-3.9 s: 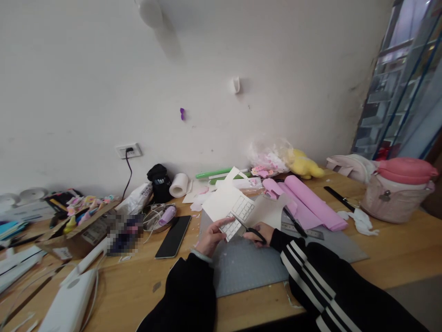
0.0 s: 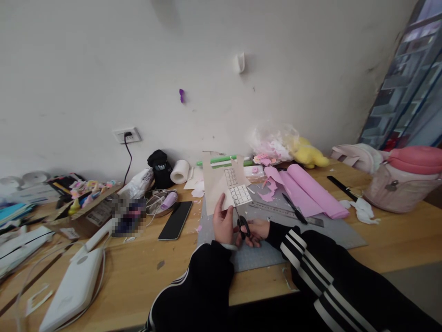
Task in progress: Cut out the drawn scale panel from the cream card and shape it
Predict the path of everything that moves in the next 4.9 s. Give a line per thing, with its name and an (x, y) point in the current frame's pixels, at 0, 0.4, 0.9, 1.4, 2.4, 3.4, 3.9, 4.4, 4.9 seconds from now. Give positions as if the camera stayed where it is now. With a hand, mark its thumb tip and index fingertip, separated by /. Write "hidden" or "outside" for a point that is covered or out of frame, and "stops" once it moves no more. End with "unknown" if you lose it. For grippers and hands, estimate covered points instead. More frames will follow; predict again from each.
black-handled scissors: (241, 221) (241, 221) (240, 223) (241, 220) (243, 216) (248, 211) (245, 210) stops
cream card sheet: (222, 184) (222, 183) (222, 184) (221, 184) (232, 185) (222, 184) (217, 185) stops
small cream panel with drawn grid: (230, 177) (230, 177) (231, 177) (231, 177) (245, 180) (232, 179) (226, 184) (228, 188) (225, 185)
left hand: (232, 204)/(224, 194) (232, 205)/(223, 194) (232, 205)/(223, 194) (231, 205)/(222, 194) (240, 209)/(231, 195) (226, 204)/(221, 197) (212, 202)/(210, 199) (211, 202)/(211, 199) (204, 202)/(205, 197)
right hand: (234, 227)/(231, 236) (234, 228)/(233, 236) (235, 231)/(233, 237) (235, 223)/(233, 237) (235, 220)/(237, 233) (243, 206)/(232, 225) (246, 205)/(236, 230) (241, 210)/(232, 231) (239, 210)/(235, 226)

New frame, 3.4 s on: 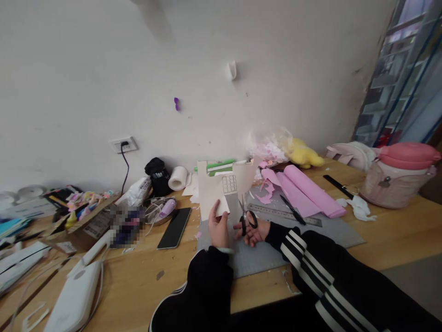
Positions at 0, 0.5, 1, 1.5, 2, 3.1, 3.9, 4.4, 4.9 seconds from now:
cream card sheet: (219, 189) (215, 190) (218, 190) (216, 190) (220, 192) (221, 195) (217, 200) stops
small cream panel with drawn grid: (229, 184) (224, 189) (225, 192) (222, 190) hidden hidden (228, 193) stops
left hand: (224, 209)/(219, 202) (210, 207)/(208, 204) (209, 207)/(209, 204) (202, 208)/(203, 203) (217, 205)/(218, 201) (214, 197)/(214, 195) (228, 201)/(231, 200) stops

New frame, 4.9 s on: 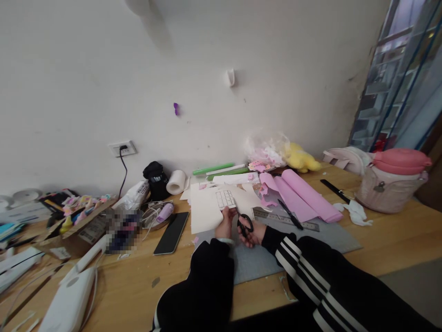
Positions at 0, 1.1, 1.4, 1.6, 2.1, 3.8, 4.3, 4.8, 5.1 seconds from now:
cream card sheet: (215, 203) (218, 204) (217, 205) (216, 206) (218, 203) (218, 202) (209, 199) (204, 194) (203, 195)

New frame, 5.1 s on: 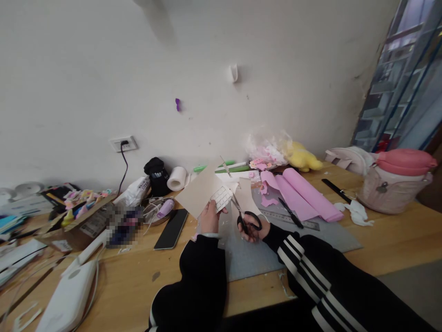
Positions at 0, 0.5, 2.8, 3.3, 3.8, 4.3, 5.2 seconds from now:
cream card sheet: (204, 192) (203, 191) (205, 188) (208, 188) (213, 188) (214, 187) (221, 184)
small cream panel with drawn grid: (222, 197) (222, 197) (222, 201) (224, 202) (228, 204) (228, 205) (219, 202)
right hand: (237, 215)/(236, 231) (236, 213)/(234, 225) (238, 213)/(238, 225) (239, 213)/(238, 223) (240, 211)/(238, 222) (241, 210)/(240, 221) (237, 214)/(238, 225)

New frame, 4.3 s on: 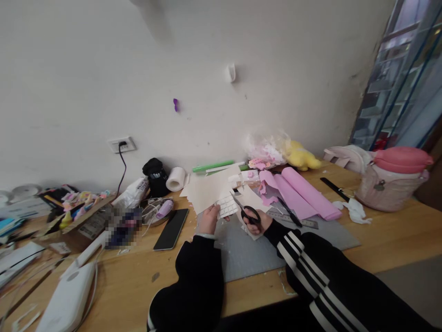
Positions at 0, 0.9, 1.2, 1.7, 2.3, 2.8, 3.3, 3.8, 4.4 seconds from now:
cream card sheet: (213, 187) (219, 184) (222, 182) (228, 183) (236, 188) (239, 191) (241, 194) (241, 196) (246, 205)
small cream panel with drawn grid: (227, 205) (218, 202) (217, 201) (219, 202) (220, 203) (222, 206) (224, 207) (225, 208) (221, 200)
left hand: (220, 199)/(224, 196) (211, 195)/(214, 191) (219, 197)/(222, 195) (222, 198)/(224, 197) (222, 201)/(224, 200) (224, 202)/(226, 202) (227, 204)/(230, 205) (229, 206)/(232, 207) (220, 200)/(222, 199)

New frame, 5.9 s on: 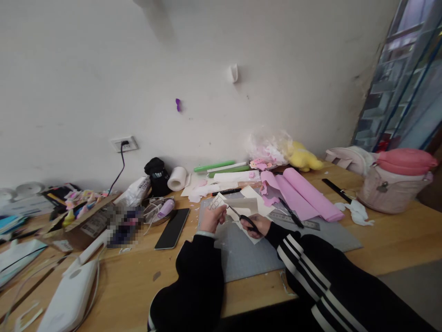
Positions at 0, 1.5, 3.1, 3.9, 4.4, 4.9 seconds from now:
small cream panel with drawn grid: (218, 204) (226, 209) (224, 205) (228, 207) (223, 206) (228, 206)
left hand: (225, 203)/(228, 202) (232, 205)/(235, 209) (228, 202)/(232, 206) (234, 205)/(236, 206) (229, 203)/(232, 205) (232, 204)/(236, 206)
right hand: (237, 219)/(240, 230) (240, 211)/(241, 224) (237, 215)/(232, 231) (235, 216)/(234, 230) (236, 217)/(235, 227) (234, 221)/(231, 232)

